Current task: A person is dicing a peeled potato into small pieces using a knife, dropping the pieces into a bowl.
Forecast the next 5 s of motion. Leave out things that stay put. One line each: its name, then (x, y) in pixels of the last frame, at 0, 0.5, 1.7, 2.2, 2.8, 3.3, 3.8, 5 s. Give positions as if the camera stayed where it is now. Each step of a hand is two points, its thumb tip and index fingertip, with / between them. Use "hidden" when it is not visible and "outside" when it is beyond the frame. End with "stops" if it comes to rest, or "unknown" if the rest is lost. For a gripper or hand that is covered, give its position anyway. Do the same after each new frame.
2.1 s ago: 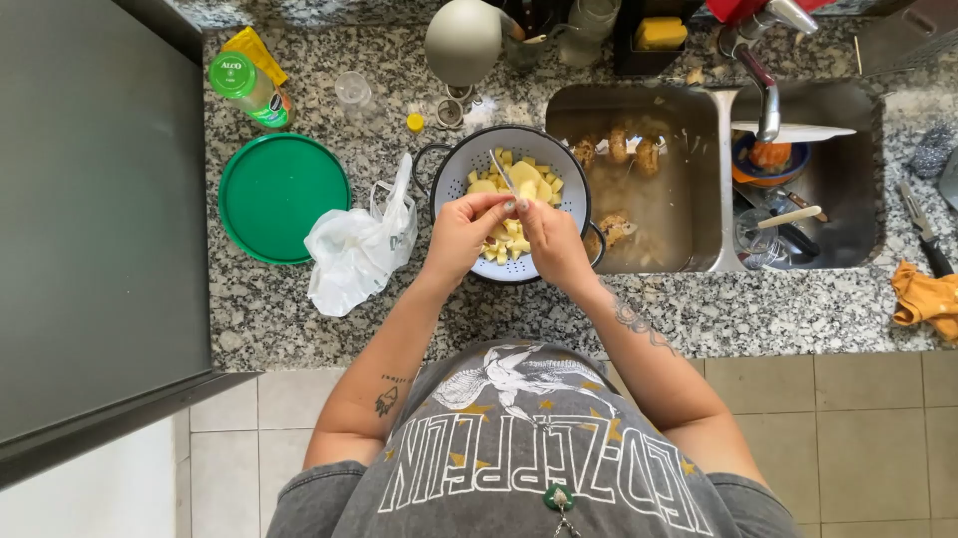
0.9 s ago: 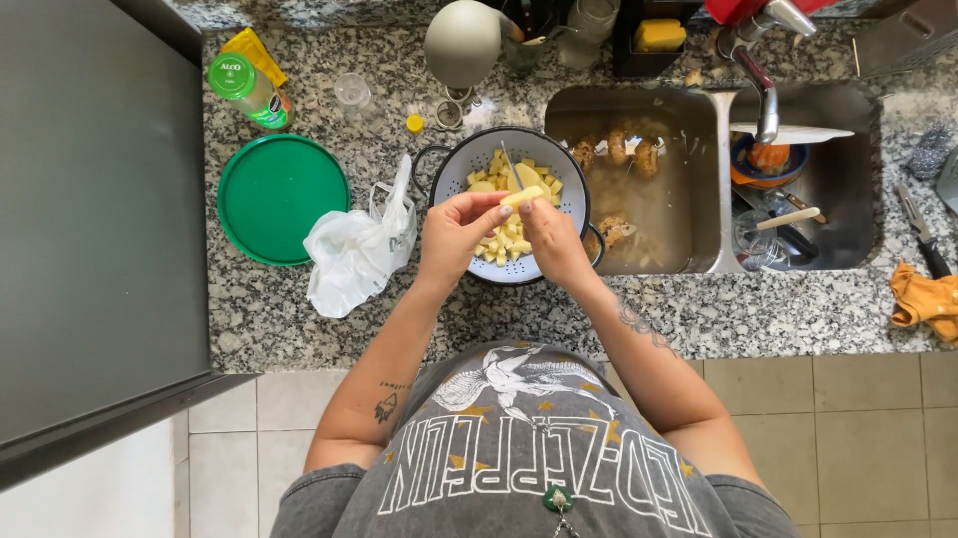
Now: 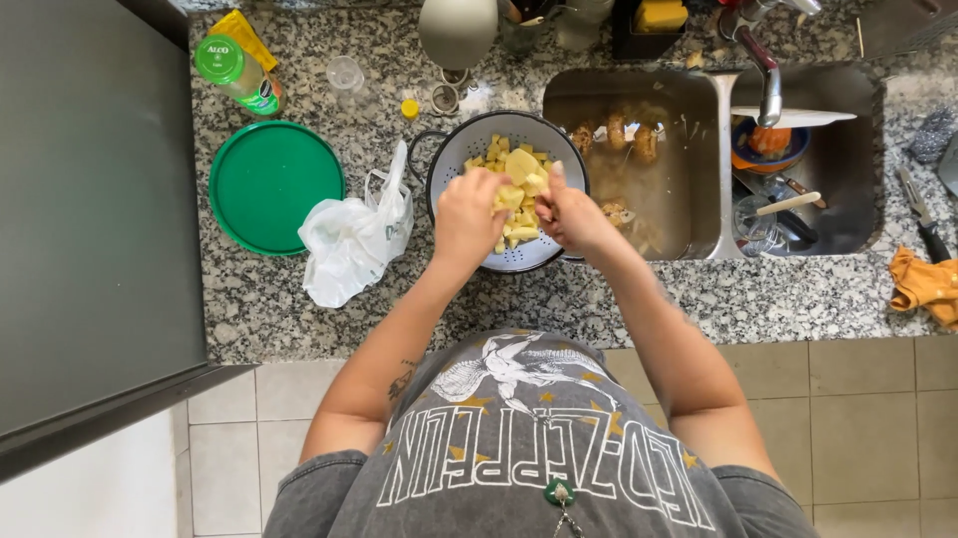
small kitchen knife: (537, 165) (557, 166) hidden (521, 176) (500, 181) (554, 197) (535, 171) (536, 167)
peeled potato slice: (519, 164) (519, 164) (519, 164) (521, 195) (519, 195) (546, 191) (532, 195) (508, 188)
left hand: (506, 210)/(510, 186) (526, 207)/(528, 197) (541, 214)/(542, 209) (526, 201)/(510, 174) (512, 190)/(527, 159) (538, 199)/(540, 182) (536, 194)/(533, 182) (509, 190)/(512, 158)
right hand: (556, 163)/(547, 219) (570, 181)/(564, 214) (619, 151)/(584, 207) (522, 204)/(532, 216) (504, 198)/(507, 227) (560, 184)/(564, 230) (532, 193)/(523, 205) (533, 188)/(543, 214)

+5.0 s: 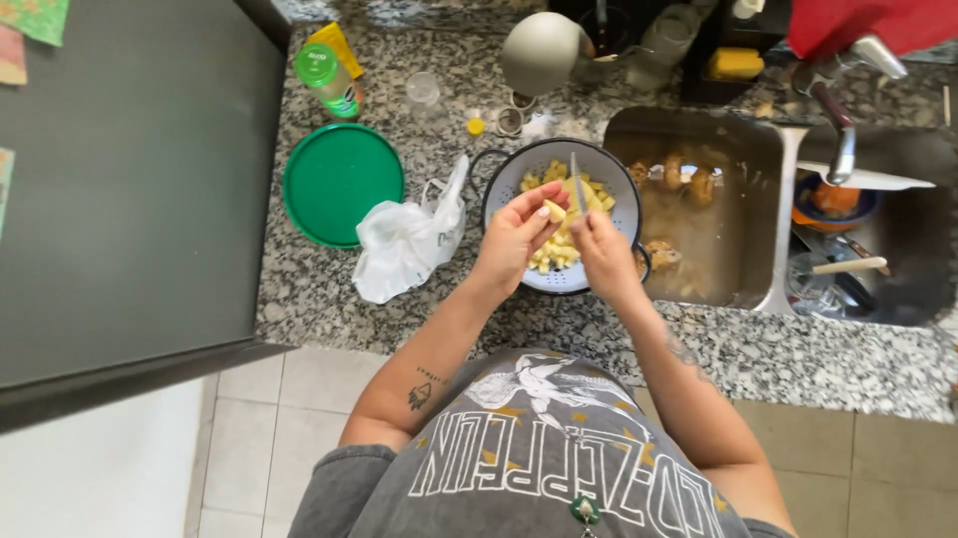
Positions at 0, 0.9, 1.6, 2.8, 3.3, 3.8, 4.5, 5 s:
small kitchen knife: (579, 194) hidden (624, 229) (561, 206) (564, 231) (575, 198) (579, 194) (558, 203)
round potato slice: hidden (567, 200) (591, 224) (565, 220) (560, 227) (565, 223) (549, 221) (563, 222)
left hand: (552, 213)/(557, 183) (543, 228)/(549, 208) (601, 224)/(596, 205) (564, 218)/(556, 202) (564, 229)/(568, 205) (565, 229)/(559, 218) (546, 212)/(544, 181) (556, 217)/(546, 196)
right hand: (574, 214)/(581, 240) (588, 224)/(576, 271) (625, 245)/(616, 278) (557, 233)/(574, 256) (578, 214)/(583, 264) (581, 216)/(577, 249) (595, 213)/(581, 248) (553, 232)/(569, 252)

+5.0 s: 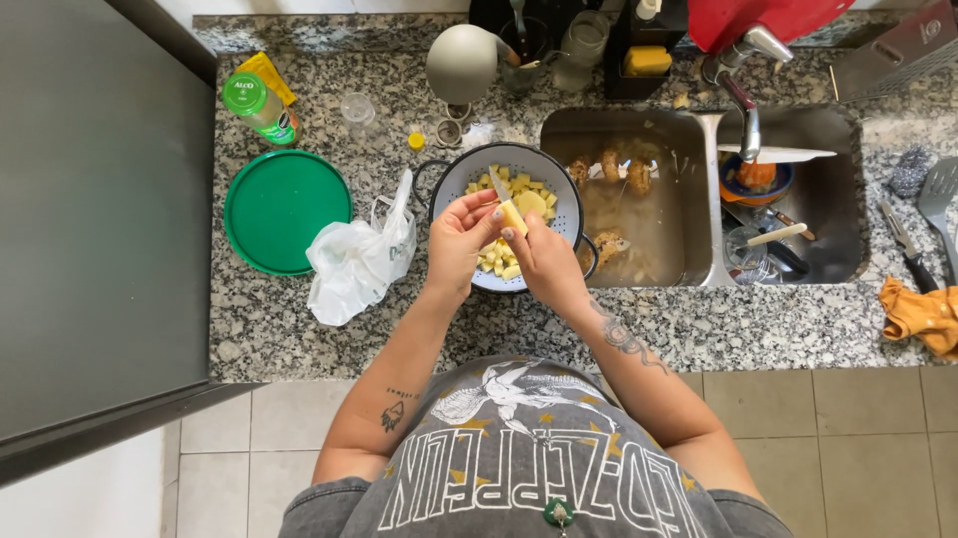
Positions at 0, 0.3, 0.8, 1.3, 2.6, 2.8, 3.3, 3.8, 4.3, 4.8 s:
small kitchen knife: (504, 199) (501, 204) (512, 195) (524, 186) (508, 202) (537, 208) (552, 195) (568, 182) (535, 206) (518, 204)
short potato stick: (514, 271) (514, 271) (514, 271) (514, 271) (514, 271) (514, 271) (514, 271) (522, 275) (537, 226) (530, 226)
left hand: (504, 213)/(494, 194) (502, 207)/(520, 185) (504, 208)/(508, 191) (512, 218)/(510, 207) (505, 215)/(506, 182) (492, 214)/(503, 187) (529, 220)/(531, 208) (512, 275)/(506, 275) (529, 238)/(518, 211) (518, 239)/(499, 215)
right hand: (502, 227)/(521, 246) (499, 229)/(517, 245) (540, 199)/(536, 254) (522, 208)/(523, 240) (517, 218)/(522, 248) (549, 200)/(554, 243) (562, 198)/(574, 234) (574, 195)/(570, 232) (533, 227)/(539, 250) (513, 229)/(531, 249)

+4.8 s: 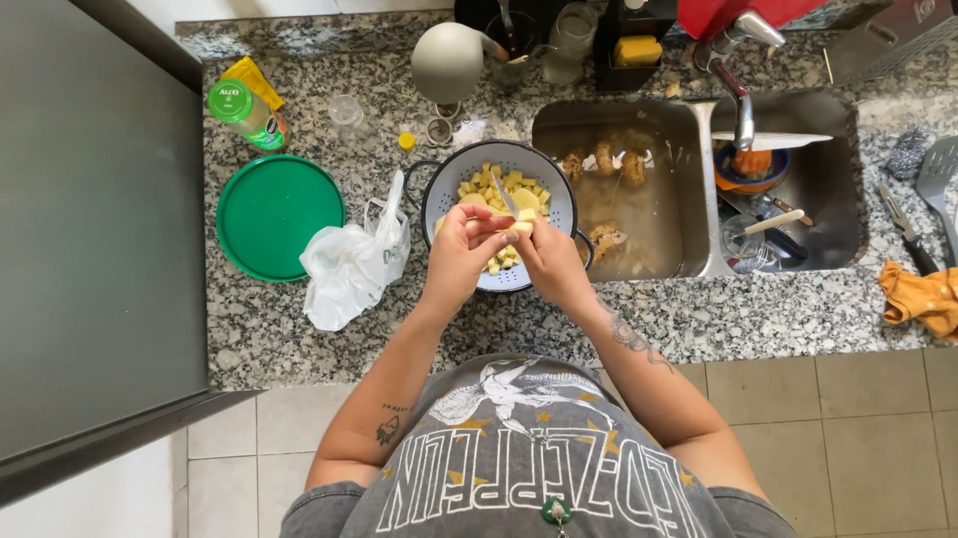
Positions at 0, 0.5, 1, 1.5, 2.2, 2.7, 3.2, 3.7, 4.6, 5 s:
small kitchen knife: (509, 203) (520, 197) (529, 191) (511, 190) (517, 189) (493, 201) (504, 220) (519, 182) (514, 184) (499, 196)
thick potato slice: (525, 200) (520, 203) (515, 205) (508, 209) (508, 212) (510, 214) (503, 215) (516, 208) stops
left hand: (509, 239)/(489, 215) (523, 222)/(538, 197) (512, 204)/(513, 195) (510, 208)/(505, 196) (502, 205)/(500, 198) (504, 205)/(502, 192) (505, 215)/(505, 199) (505, 219)/(497, 206) (513, 212)/(508, 196) (508, 217)/(506, 206)
right hand: (504, 229)/(524, 248) (594, 187)/(563, 234) (522, 224)/(537, 238) (505, 220)/(521, 233) (530, 205)/(524, 242) (494, 219)/(509, 240) (512, 210)/(526, 254) (514, 213)/(522, 223) (513, 212)/(515, 229) (515, 210)/(517, 241)

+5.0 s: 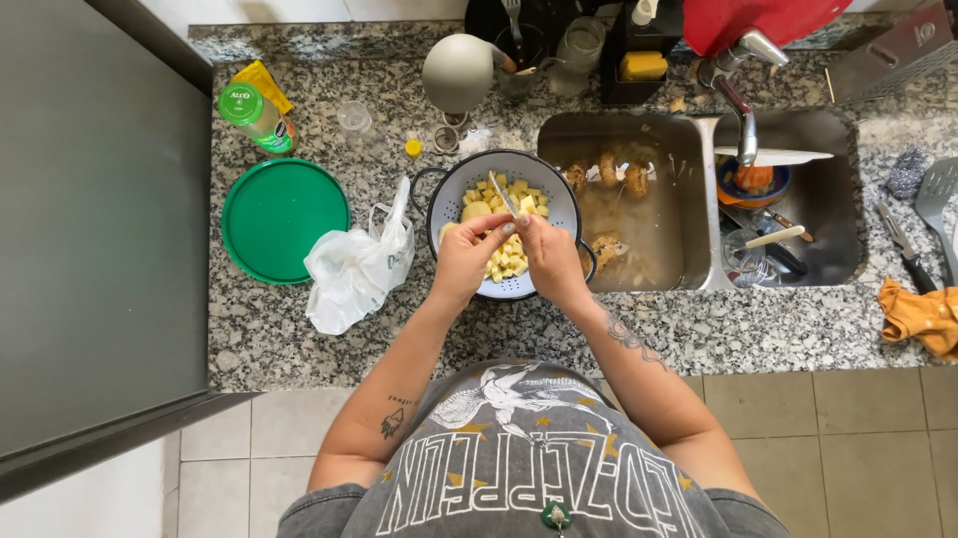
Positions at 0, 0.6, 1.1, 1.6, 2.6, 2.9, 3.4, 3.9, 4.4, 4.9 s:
small kitchen knife: (507, 202) (513, 196) (523, 190) (513, 194) (591, 174) (541, 199) (519, 195) (512, 205) (504, 209) (539, 207)
left hand: (516, 223)/(514, 211) (501, 218)/(498, 190) (513, 217)/(511, 210) (517, 225)/(514, 212) (520, 241)/(521, 231) (525, 227)/(526, 213) (514, 235)/(510, 220) stops
right hand: (523, 216)/(523, 247) (501, 228)/(523, 236) (539, 208)/(526, 243) (515, 218)/(524, 230) (599, 191)/(578, 214) (532, 225)/(542, 235) (521, 218)/(529, 241) (522, 222)/(528, 253) (509, 226)/(518, 239) (575, 205)/(540, 231)

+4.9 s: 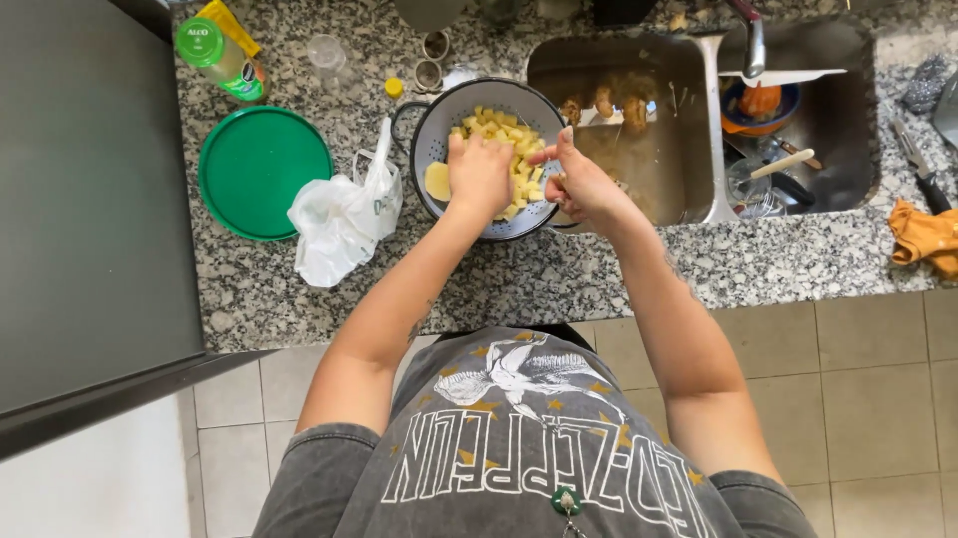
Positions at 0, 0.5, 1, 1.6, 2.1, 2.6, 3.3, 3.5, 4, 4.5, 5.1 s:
small kitchen knife: (528, 133) (562, 131) (520, 117) (527, 157) (537, 131) (528, 128) (518, 131) (520, 130) (513, 130) (523, 116) (508, 128)
peeled potato chunk: hidden (525, 147) (529, 141) (528, 146) (524, 150) (521, 149) (491, 159) (514, 159) (496, 144) (526, 145) (525, 149)
left hand: (504, 173)/(502, 162) (529, 148)/(522, 133) (525, 145)/(517, 130) (511, 142)/(523, 111) (526, 152)/(520, 139) (519, 148)/(514, 138) (507, 150)/(497, 128) (546, 158)/(530, 136) (490, 139)/(478, 109) (527, 153)/(515, 136) (528, 156)/(514, 144)
right hand: (567, 125)/(532, 161) (560, 165)/(565, 176) (524, 143)/(520, 162) (535, 144)/(550, 189) (532, 153)/(544, 168) (542, 146)/(539, 176) (535, 133)/(543, 181) (539, 131)/(543, 180) (508, 168)/(528, 173) (522, 154)/(529, 160) (521, 147)/(532, 180)

